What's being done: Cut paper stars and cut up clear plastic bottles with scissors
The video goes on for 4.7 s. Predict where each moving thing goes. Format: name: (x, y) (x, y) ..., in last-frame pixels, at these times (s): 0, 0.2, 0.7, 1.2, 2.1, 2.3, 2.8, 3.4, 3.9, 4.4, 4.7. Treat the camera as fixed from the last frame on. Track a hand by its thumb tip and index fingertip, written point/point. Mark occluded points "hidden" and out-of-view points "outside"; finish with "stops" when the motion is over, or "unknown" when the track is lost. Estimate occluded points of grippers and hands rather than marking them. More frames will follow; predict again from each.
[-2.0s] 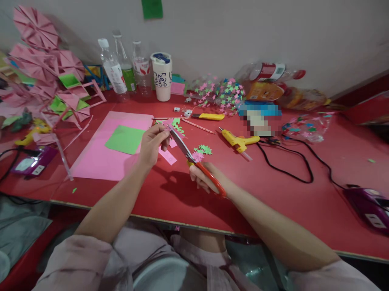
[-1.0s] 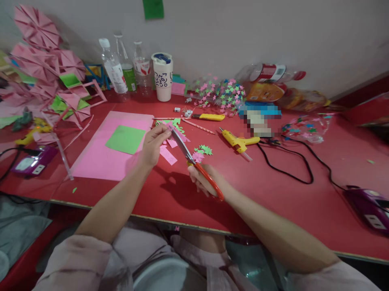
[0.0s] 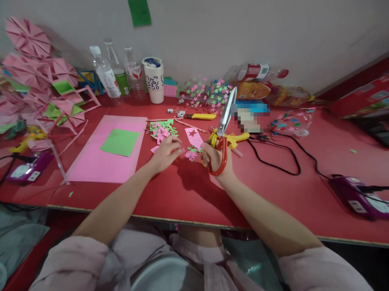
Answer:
red and yellow handled scissors: (221, 133) (217, 135) (210, 139) (207, 142) (188, 155) stops
pink paper strip with star cutout: (194, 137) (191, 140) (187, 144) (185, 148) (148, 123) (153, 125) (147, 125) (155, 128) stops
left hand: (182, 150)/(181, 155) (187, 159)/(187, 161) (185, 157)/(184, 161) (187, 152)/(185, 156) (156, 124)/(159, 131) (159, 126)/(161, 134) (155, 125)/(155, 132) (164, 130)/(165, 137) (163, 130)/(164, 139) stops
right hand: (201, 144)/(206, 150) (198, 145)/(206, 153) (193, 149)/(203, 156) (191, 149)/(197, 156) (178, 165)/(191, 169) (177, 165)/(191, 169) (177, 168)/(189, 171) (179, 163)/(190, 172) stops

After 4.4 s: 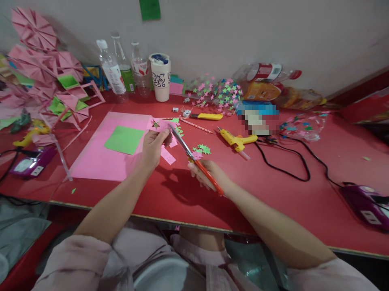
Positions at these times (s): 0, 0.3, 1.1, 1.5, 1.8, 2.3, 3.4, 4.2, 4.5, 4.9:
pink paper strip with star cutout: (160, 125) (160, 125) (159, 125) (159, 127) (162, 128) (165, 131) (167, 130) (161, 123) (160, 117) (162, 118)
left hand: (168, 129)/(169, 140) (167, 129)/(169, 141) (168, 129)/(169, 140) (164, 128)/(162, 137) (168, 129)/(167, 136) (172, 130)/(173, 137) (173, 131)/(171, 142) (170, 128)/(169, 135) (163, 125)/(164, 131) (164, 126)/(163, 134)

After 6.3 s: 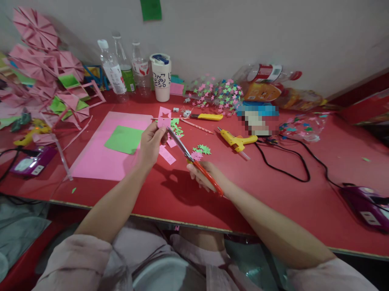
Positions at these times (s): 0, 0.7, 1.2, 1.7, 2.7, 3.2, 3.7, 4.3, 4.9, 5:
pink paper strip with star cutout: (165, 118) (165, 118) (163, 119) (162, 123) (164, 124) (164, 122) (169, 116) (170, 119) (171, 122) (171, 122)
left hand: (164, 127)/(164, 134) (164, 127)/(164, 134) (161, 125)/(160, 133) (169, 127)/(168, 134) (172, 129)/(170, 137) (170, 127)/(169, 135) (169, 126)/(170, 135) (164, 126)/(163, 132) stops

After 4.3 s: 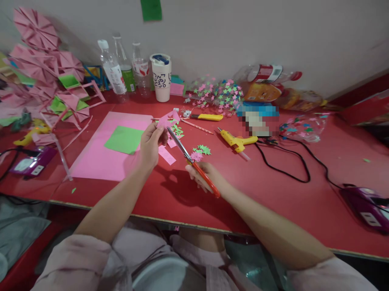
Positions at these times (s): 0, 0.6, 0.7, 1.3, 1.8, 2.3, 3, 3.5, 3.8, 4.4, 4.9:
left hand: (163, 126)/(163, 132) (164, 125)/(165, 134) (164, 125)/(165, 133) (164, 126)/(164, 135) (166, 128)/(165, 136) (166, 127)/(165, 136) (165, 128)/(163, 135) (164, 128)/(163, 135) (165, 128)/(164, 135) (169, 129)/(167, 137) (170, 131)/(167, 139)

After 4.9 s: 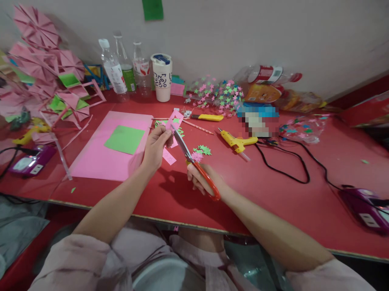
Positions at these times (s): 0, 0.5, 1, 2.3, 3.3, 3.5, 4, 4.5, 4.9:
pink paper strip with star cutout: (175, 120) (176, 122) (176, 125) (169, 129) (171, 130) (171, 130) (171, 126) stops
left hand: (171, 131)/(168, 139) (171, 131)/(170, 140) (165, 128)/(162, 136) (164, 126)/(161, 133) (165, 128)/(164, 133) stops

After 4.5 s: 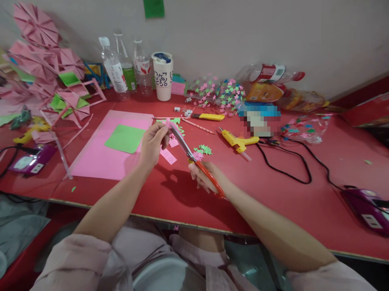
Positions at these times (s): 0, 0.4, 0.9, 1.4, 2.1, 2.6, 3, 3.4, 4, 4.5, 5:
red and yellow handled scissors: (194, 159) (195, 160) (194, 160) (194, 161) (193, 161) (194, 161) (196, 159) (195, 159) (194, 160) (194, 160) (204, 149)
pink paper strip with star cutout: (171, 126) (171, 126) (171, 126) (171, 129) (178, 130) (178, 134) (179, 132) (178, 130) (183, 129) (183, 129) (171, 134)
left hand: (167, 126)/(168, 134) (166, 126)/(165, 134) (166, 126)/(165, 134) (166, 126)/(164, 131) (169, 128)/(167, 135) (169, 131)/(164, 137) (171, 128)/(170, 136) (173, 130)/(171, 139) (172, 130)/(169, 140) (172, 130)/(170, 140) (184, 150)/(178, 156)
right hand: (182, 163)/(194, 176) (183, 163)/(195, 177) (181, 164)/(196, 177) (182, 163)/(195, 177) (188, 163)/(192, 179) (184, 166)/(192, 177) (189, 160)/(195, 177) (189, 161)/(195, 177) (188, 161)/(195, 179) (184, 162)/(195, 179) (192, 156)/(197, 168)

